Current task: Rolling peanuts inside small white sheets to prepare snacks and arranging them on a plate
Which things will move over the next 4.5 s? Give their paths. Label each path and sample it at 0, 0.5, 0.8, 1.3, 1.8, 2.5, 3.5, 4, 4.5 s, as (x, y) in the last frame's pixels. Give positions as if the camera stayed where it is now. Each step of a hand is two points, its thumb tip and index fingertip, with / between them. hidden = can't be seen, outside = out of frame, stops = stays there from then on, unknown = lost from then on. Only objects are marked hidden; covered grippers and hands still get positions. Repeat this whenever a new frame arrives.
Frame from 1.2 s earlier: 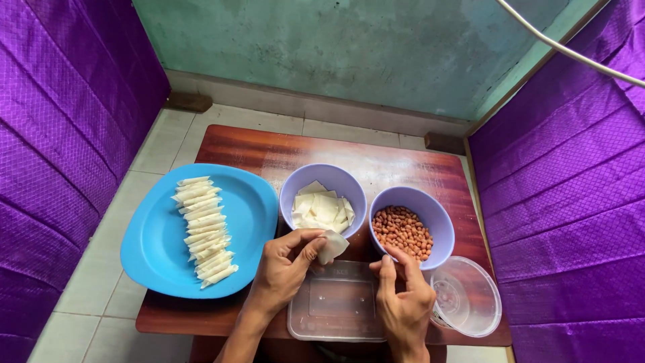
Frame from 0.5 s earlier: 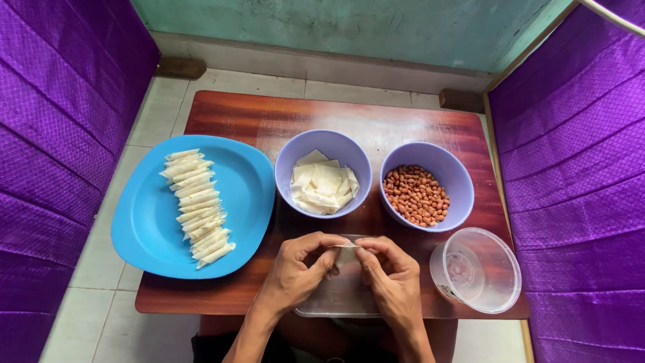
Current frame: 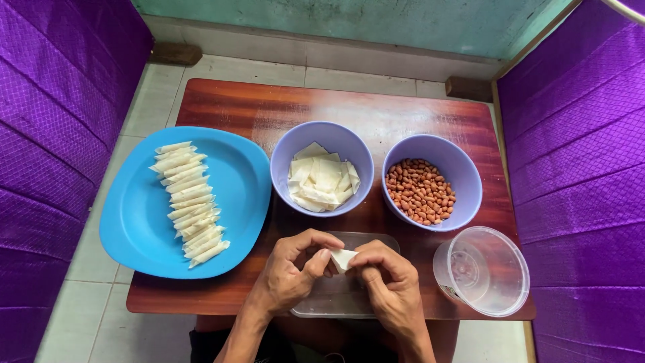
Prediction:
small white wrapper sheet: (343, 259) (340, 258) (347, 259) (352, 258) (360, 256) (357, 265) (350, 274) (359, 273) (359, 273)
left hand: (329, 252)/(342, 250) (340, 256)/(345, 243) (343, 256)/(344, 254) (344, 255)/(346, 255) (343, 253)/(342, 255) (345, 259)/(345, 259) (334, 275)/(338, 265) (349, 266)/(353, 259) (384, 204)/(386, 196)
right hand: (363, 265)/(351, 269) (352, 256)/(350, 246) (359, 256)/(363, 243) (365, 255)/(369, 242) (376, 250)/(380, 242) (376, 249)/(365, 241) (358, 285)/(360, 282) (402, 286)/(398, 270) (389, 200)/(384, 185)

